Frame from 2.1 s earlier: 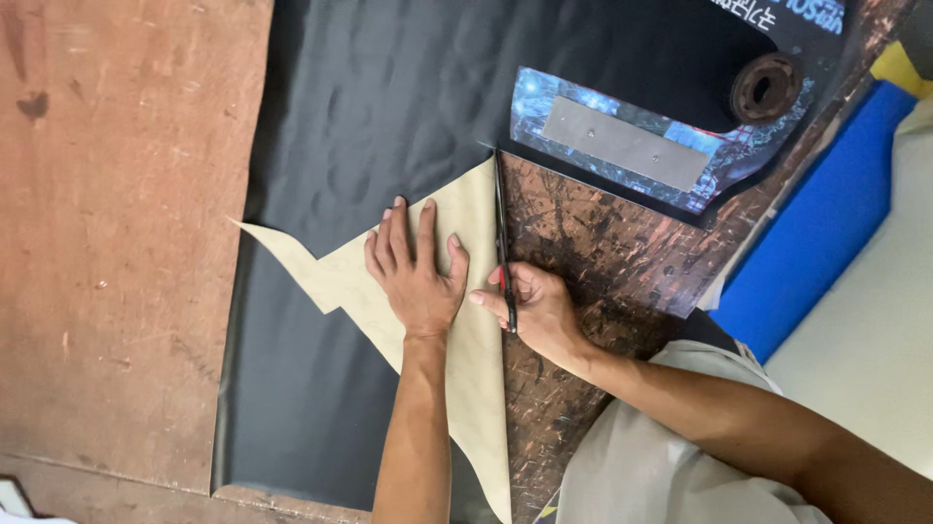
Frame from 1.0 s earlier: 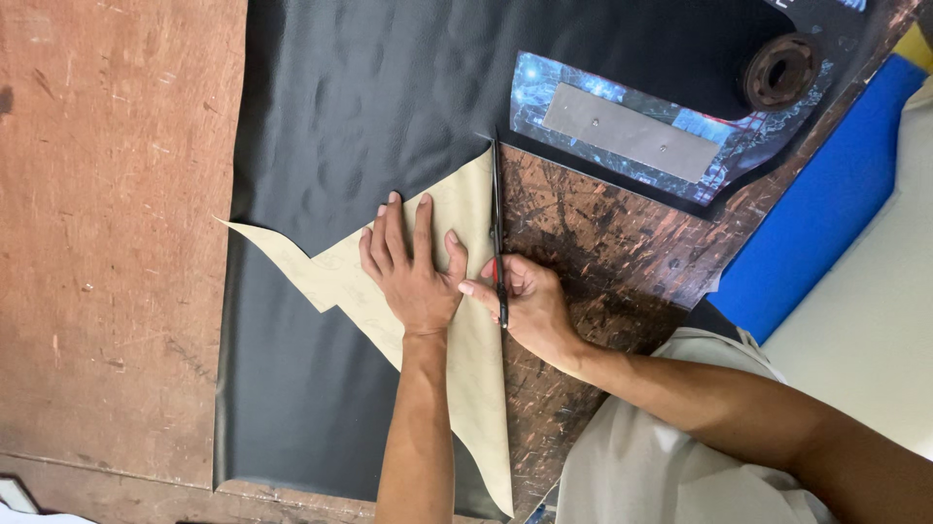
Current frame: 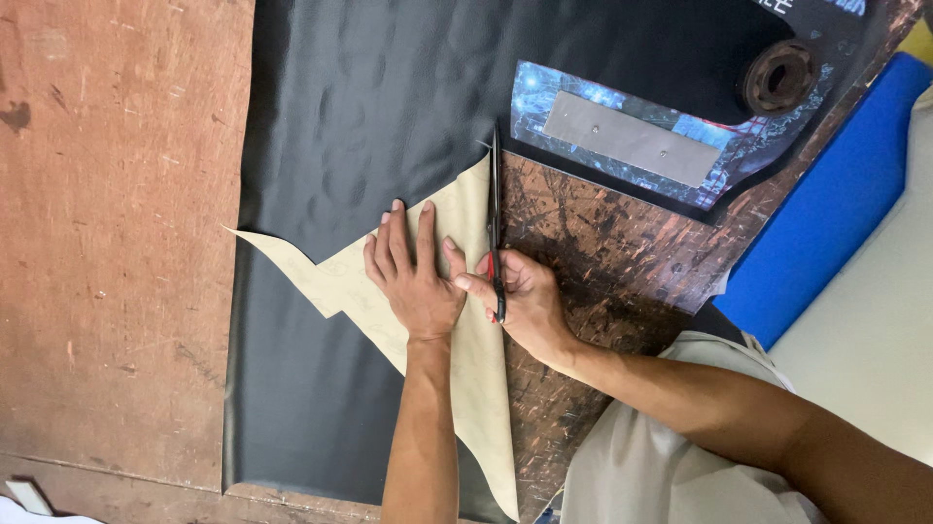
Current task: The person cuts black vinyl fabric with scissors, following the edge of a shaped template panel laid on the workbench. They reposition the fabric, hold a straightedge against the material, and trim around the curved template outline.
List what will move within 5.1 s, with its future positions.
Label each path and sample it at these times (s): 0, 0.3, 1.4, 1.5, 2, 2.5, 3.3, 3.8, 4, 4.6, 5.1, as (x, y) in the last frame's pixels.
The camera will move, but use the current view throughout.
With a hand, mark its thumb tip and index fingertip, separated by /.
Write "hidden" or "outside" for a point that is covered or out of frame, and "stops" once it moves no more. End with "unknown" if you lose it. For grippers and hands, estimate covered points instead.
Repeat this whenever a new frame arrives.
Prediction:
scissors with red and black handles: (496, 233) (494, 219) (486, 190) (486, 187) (483, 172) (482, 162) (481, 160) (481, 154) (482, 152) (546, 261) (615, 421)
right hand: (463, 283)/(477, 279) (461, 270)/(472, 266) (453, 238)/(460, 234) (452, 238)/(460, 235) (450, 221)/(456, 220) (449, 212)/(456, 213) (446, 209)/(452, 210) (446, 203)/(449, 204) (446, 202)/(451, 205) (490, 294)/(496, 294) (614, 481)/(618, 453)

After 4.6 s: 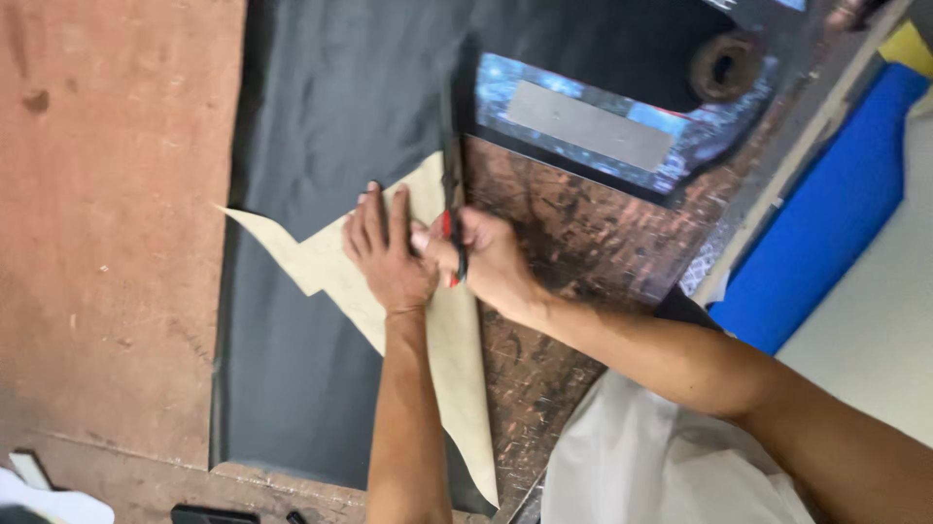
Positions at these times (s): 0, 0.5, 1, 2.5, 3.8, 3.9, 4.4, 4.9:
scissors with red and black handles: (450, 194) (540, 369) (595, 398) outside stops
round rusty metal ring weight: (725, 68) (725, 68) (725, 68) (725, 68) (725, 68) (725, 68) outside outside
left hand: (424, 224)/(400, 190) (464, 254)/(458, 219) (466, 326)/(442, 300) outside outside outside (887, 57)/(801, 21) (875, 76)/(793, 38)
right hand: (421, 239)/(431, 242) (549, 429)/(558, 408) (606, 461)/(614, 438) outside unknown

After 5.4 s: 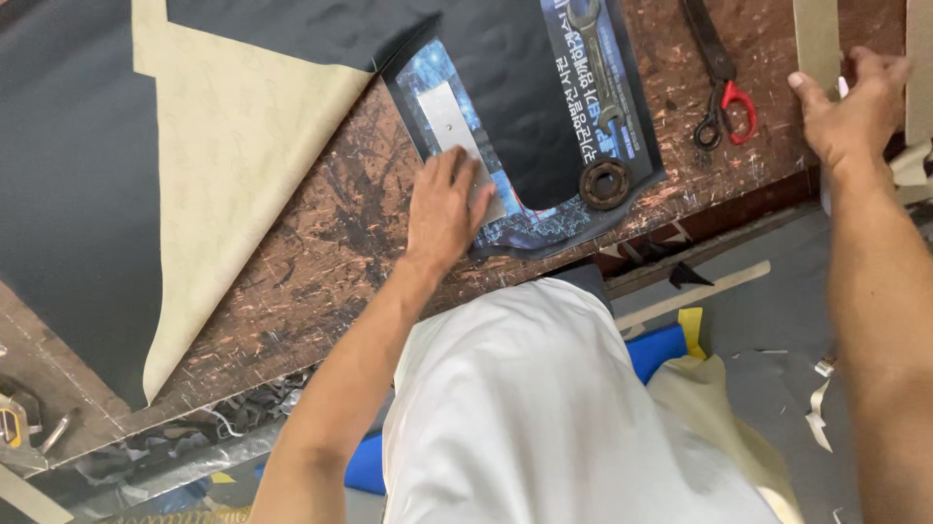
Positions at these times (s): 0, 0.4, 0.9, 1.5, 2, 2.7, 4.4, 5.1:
white marking pencil: (843, 87) (850, 82) (791, 192) (759, 207) (731, 219) (587, 243) stops
long beige straightedge strip: (921, 58) (921, 58) (921, 58) (909, 32) (714, 71) (495, 90) (499, 98) (504, 102)
long beige straightedge strip: (816, 36) (812, 29) (753, 69) (800, 57) stops
left hand: (490, 189)/(473, 156) (462, 104)/(442, 66) (446, 98)/(436, 60) (452, 90)/(442, 52) (435, 56)/(441, 42) (440, 58)/outside unknown
right hand: (800, 88)/(849, 66) (802, 99)/(838, 82) (746, 185)/(773, 171) (863, 96)/(906, 87) (689, 202)/(713, 188) (552, 236)/(577, 202) (552, 242)/(574, 208) (551, 240)/(573, 209)

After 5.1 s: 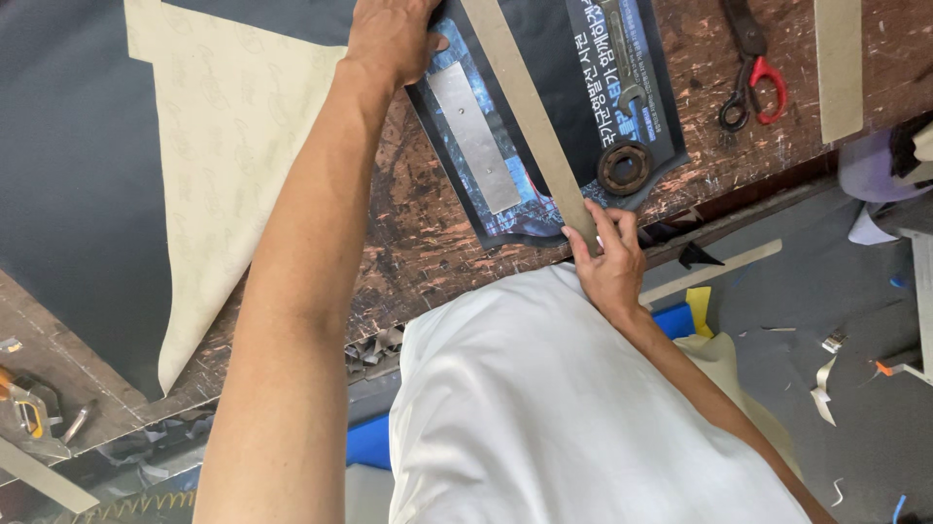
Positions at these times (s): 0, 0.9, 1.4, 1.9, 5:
white marking pencil: (599, 240) (608, 238) (579, 195) (575, 186) (539, 179)
long beige straightedge strip: (525, 99) (525, 100) (523, 97) (516, 82) (510, 71)
right hand: (564, 233)/(587, 201) (576, 241)/(600, 201) (583, 213)/(573, 197) (565, 213)/(578, 176) (539, 201)/(535, 158)

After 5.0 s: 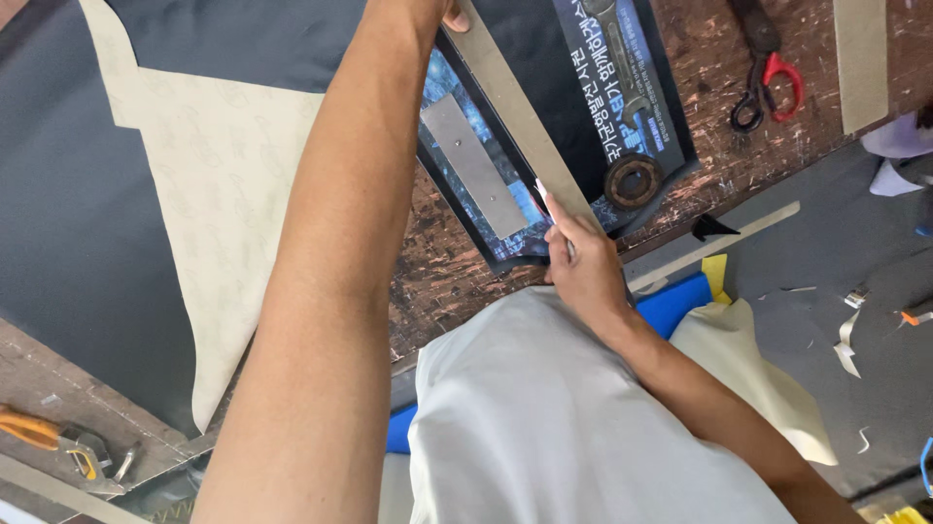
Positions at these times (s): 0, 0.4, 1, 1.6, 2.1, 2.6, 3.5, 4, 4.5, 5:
white marking pencil: (553, 211) (628, 230) (633, 233) (637, 230) (638, 228) (640, 226) (642, 226) (658, 226) (602, 116) (584, 87)
long beige straightedge strip: (513, 105) (523, 120) (553, 113) (559, 120) (560, 119) (560, 121) (562, 122) (566, 125) (554, 117) (554, 102)
right hand: (554, 233)/(546, 191) (600, 265)/(605, 234) (586, 266)/(610, 234) (590, 265)/(615, 233) (591, 263)/(616, 232) (592, 262)/(617, 230) (593, 262)/(619, 228) (618, 254)/(631, 225) (617, 139)/(614, 109) (599, 116)/(593, 87)

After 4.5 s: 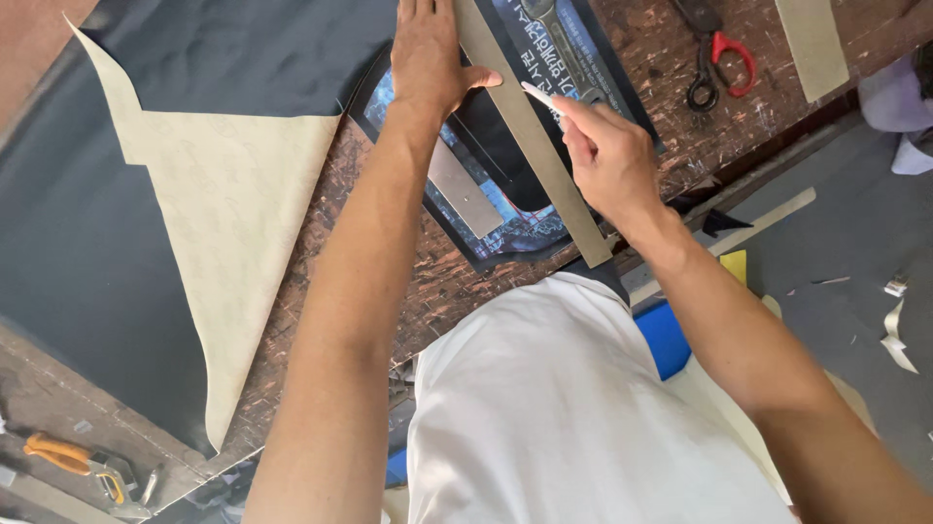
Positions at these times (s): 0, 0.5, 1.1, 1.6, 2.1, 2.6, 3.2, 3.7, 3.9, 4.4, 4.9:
scissors with red and black handles: (707, 29) (707, 29) (707, 29) (707, 29) (707, 29) (707, 29) (707, 29) (707, 29) (707, 29) (707, 29) outside
white marking pencil: (544, 99) (479, 49) outside (486, 62) (590, 194) (601, 221) (788, 70) outside outside outside outside
long beige straightedge strip: (518, 114) (510, 97) (509, 93) (518, 108) (519, 112) (512, 108) outside outside outside outside outside
left hand: (493, 84)/outside (498, 78)/outside (497, 78)/outside (497, 78)/outside (496, 81)/outside (474, 221)/(466, 194) (471, 235)/(454, 210) (545, 205)/(522, 183) (626, 185)/(600, 165) (686, 122)/(613, 124) (701, 106)/(629, 117)
right hand: (567, 122)/(559, 93) (552, 104)/(540, 76) (521, 50)/(504, 21) (542, 81)/(522, 68) (601, 219)/(584, 196) (574, 263)/(585, 217) (772, 117)/(785, 47) outside outside outside (789, 12)/outside

